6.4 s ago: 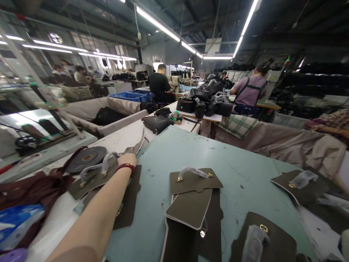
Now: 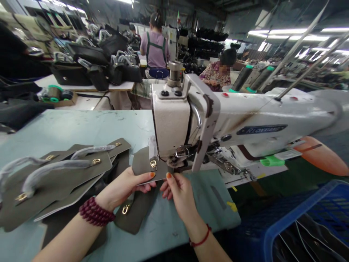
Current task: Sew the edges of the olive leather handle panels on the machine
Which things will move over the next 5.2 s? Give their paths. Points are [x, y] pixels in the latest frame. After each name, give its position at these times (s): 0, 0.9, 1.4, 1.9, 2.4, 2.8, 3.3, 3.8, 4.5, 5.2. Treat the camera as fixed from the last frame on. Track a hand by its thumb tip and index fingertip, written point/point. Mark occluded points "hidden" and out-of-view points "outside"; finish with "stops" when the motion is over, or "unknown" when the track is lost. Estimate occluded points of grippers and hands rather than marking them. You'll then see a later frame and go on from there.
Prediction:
olive leather panel with wrapped handle: [134, 204] [134, 204] [134, 204] [134, 204] [134, 204] [146, 163] [112, 162] [118, 155] hidden hidden
olive leather panel with wrapped handle: [152, 162] [148, 159] [146, 157] [139, 173] [149, 192] [142, 192] [142, 192] [142, 192] [142, 192] [134, 188]
pink thread snips: [185, 207] [185, 207] [185, 207] [185, 207] [185, 207] [184, 201] [172, 185] [169, 179] [195, 188] [199, 184]
left hand: [155, 175]/[155, 179] [153, 172]/[148, 183] [151, 172]/[147, 186] [161, 184]/[161, 200] unknown
right hand: [169, 173]/[164, 186] [168, 169]/[160, 183] [166, 169]/[157, 182] [169, 170]/[168, 189] [179, 172]/[181, 187] [190, 202]/[186, 199] [174, 187]/[175, 185] [169, 182]/[169, 184] [197, 191]/[193, 197] [172, 183]/[169, 195]

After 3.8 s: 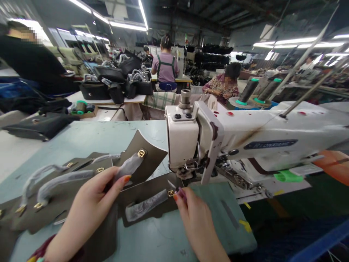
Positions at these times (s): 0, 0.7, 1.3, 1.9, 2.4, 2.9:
olive leather panel with wrapped handle: [150, 202] [150, 202] [146, 198] [147, 196] [147, 187] [153, 186]
pink thread snips: [178, 191] [204, 201] [208, 197] stops
right hand: [178, 193]/[177, 195] [205, 205]/[202, 211] [180, 195]/[177, 207] [181, 191]/[184, 207] [183, 188]/[179, 200] [183, 194]/[176, 198]

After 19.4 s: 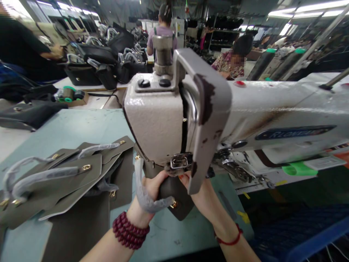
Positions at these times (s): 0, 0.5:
left hand: [176, 182]/[178, 169] [168, 164]/[171, 154]
right hand: [181, 175]/[179, 182] [176, 178]/[171, 188]

